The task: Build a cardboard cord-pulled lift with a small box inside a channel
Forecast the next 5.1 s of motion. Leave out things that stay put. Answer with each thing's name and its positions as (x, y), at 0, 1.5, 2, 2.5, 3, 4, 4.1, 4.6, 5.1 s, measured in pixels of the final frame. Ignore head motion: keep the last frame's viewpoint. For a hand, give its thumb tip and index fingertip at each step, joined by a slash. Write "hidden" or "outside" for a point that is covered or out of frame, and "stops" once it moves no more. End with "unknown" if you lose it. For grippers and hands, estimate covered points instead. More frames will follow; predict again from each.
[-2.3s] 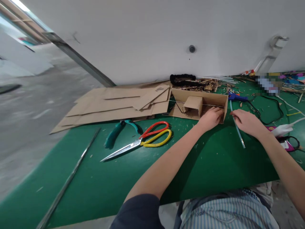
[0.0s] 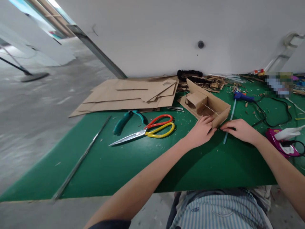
cardboard channel with small box, cord and wires: (204, 106) (210, 102) (210, 102) (210, 102) (209, 101) stops
left hand: (216, 129)/(215, 129) (217, 127)/(213, 123) (216, 126)/(212, 124) (216, 126)/(213, 123) (216, 125)/(211, 124) (216, 121)/(213, 122) stops
right hand: (224, 129)/(219, 131) (219, 131)/(216, 133) (220, 132)/(218, 134) (219, 131)/(219, 133) (218, 128)/(220, 131) (217, 126)/(221, 127) (218, 125)/(221, 127) (217, 125)/(217, 129) (215, 125)/(217, 130)

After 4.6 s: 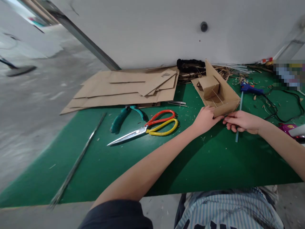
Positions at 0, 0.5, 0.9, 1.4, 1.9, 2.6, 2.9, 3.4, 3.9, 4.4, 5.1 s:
right hand: (224, 120)/(224, 125) (222, 121)/(224, 126) (222, 119)/(224, 125) (222, 119)/(224, 124) (226, 120)/(224, 122) (225, 118)/(221, 120) (225, 118)/(221, 120) (224, 118)/(221, 120) (225, 117)/(221, 120) (225, 117)/(221, 120) (222, 114)/(229, 121)

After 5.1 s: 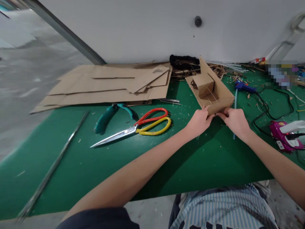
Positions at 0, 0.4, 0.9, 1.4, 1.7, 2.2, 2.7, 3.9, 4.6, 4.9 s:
cardboard channel with small box, cord and wires: (209, 88) (202, 77) (209, 68) (208, 68) (220, 69) (225, 69) (222, 70) (209, 62) stops
left hand: (212, 115)/(211, 114) (211, 113)/(213, 115) (207, 115)/(211, 115) (208, 114)/(212, 109) (209, 115)/(214, 111) (208, 107)/(203, 99) (213, 101)/(201, 73) (207, 91)/(199, 80) (209, 93)/(201, 83) (209, 93)/(201, 84)
right hand: (217, 113)/(223, 120) (232, 105)/(231, 111) (224, 109)/(225, 98) (225, 109)/(225, 98) (227, 108)/(228, 98) (229, 106)/(227, 102) (228, 107)/(224, 102) (244, 103)/(241, 108) (257, 124)/(254, 125) (264, 129)/(260, 131)

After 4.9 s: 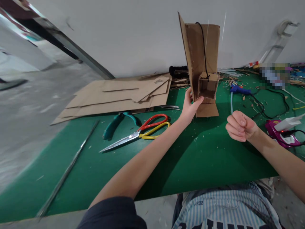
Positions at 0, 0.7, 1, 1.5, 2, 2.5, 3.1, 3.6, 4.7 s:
cardboard channel with small box, cord and wires: (203, 69) (211, 66) (219, 68) (221, 70) (221, 71) stops
left hand: (203, 97)/(196, 89) (209, 100)/(201, 89) (214, 103)/(205, 90) (216, 105)/(207, 92) (217, 106)/(206, 92) (217, 108)/(206, 94) (218, 110)/(206, 95) (218, 112)/(205, 96) (216, 113)/(205, 95)
right hand: (249, 125)/(247, 127) (220, 120)/(224, 116) (217, 126)/(218, 123) (214, 123)/(209, 119) (212, 125)/(209, 119) (212, 128)/(211, 120) stops

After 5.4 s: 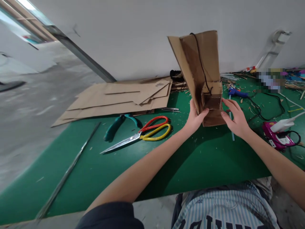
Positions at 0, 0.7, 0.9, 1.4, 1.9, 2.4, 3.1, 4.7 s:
cardboard channel with small box, cord and wires: (203, 80) (198, 84) (197, 86) (201, 93) (200, 93) (197, 92) (201, 96) (200, 93)
right hand: (223, 112)/(220, 101) (227, 112)/(222, 102) (221, 118)/(220, 108) (226, 112)/(223, 114) (229, 111)/(227, 113) (230, 112)/(228, 113) (229, 110)/(226, 112) (225, 111)/(225, 109)

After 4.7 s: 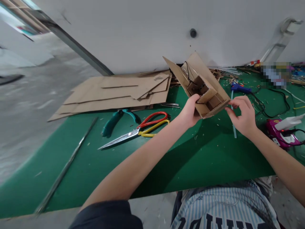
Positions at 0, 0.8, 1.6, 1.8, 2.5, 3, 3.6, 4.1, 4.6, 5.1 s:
cardboard channel with small box, cord and wires: (200, 88) (205, 96) (202, 97) (201, 97) (199, 95) (200, 94) (200, 92) (202, 97) (205, 94) (206, 94)
left hand: (202, 96)/(207, 95) (212, 110)/(203, 113) (217, 112)/(222, 106) (216, 112)/(222, 105) (220, 115)/(224, 103) (219, 115)/(226, 103) (219, 117)/(229, 105) (217, 115)/(218, 104) (217, 116)/(220, 106) (217, 116)/(220, 107)
right hand: (227, 107)/(228, 106) (226, 108)/(223, 111) (220, 111)/(222, 111) (219, 111)/(222, 112) (221, 112)/(225, 115) (222, 115)/(228, 116) (221, 116)/(227, 114) (221, 111)/(223, 103) (220, 114)/(221, 109) (221, 113)/(221, 110)

